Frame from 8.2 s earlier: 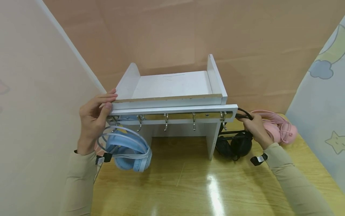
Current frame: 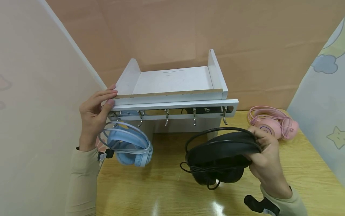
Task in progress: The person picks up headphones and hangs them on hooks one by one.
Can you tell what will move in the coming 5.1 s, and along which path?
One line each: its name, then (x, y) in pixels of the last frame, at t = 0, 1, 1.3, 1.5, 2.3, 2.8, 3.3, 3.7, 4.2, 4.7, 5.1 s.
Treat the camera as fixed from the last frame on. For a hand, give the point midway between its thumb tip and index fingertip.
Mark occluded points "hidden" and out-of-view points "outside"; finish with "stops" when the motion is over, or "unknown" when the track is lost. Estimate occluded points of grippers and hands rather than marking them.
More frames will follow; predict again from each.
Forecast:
black headphones: (220, 158) (213, 153) (211, 153) (208, 153) (203, 153) (200, 152) (197, 154) (194, 154) (190, 153) (187, 153) (185, 152)
right hand: (245, 145) (237, 142) (234, 142) (231, 141) (222, 142) (218, 141) (215, 142) (211, 143) (207, 143) (203, 144) (200, 143)

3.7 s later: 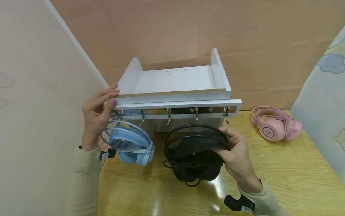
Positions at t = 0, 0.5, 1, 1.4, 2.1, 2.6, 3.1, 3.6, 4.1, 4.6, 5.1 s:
black headphones: (196, 154) (192, 153) (189, 153) (187, 152) (185, 151) (183, 150) (181, 149) (180, 147) (179, 144) (177, 143) (175, 141)
right hand: (213, 143) (209, 143) (205, 144) (202, 143) (198, 143) (196, 142) (193, 140) (191, 139) (188, 137) (185, 137) (182, 137)

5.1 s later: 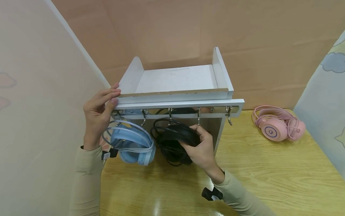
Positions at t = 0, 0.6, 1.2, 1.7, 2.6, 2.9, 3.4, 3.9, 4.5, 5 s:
right hand: (184, 137) (182, 136) (182, 137) (190, 140) (241, 130) (255, 121) (266, 109) (272, 98) (278, 94) (285, 95)

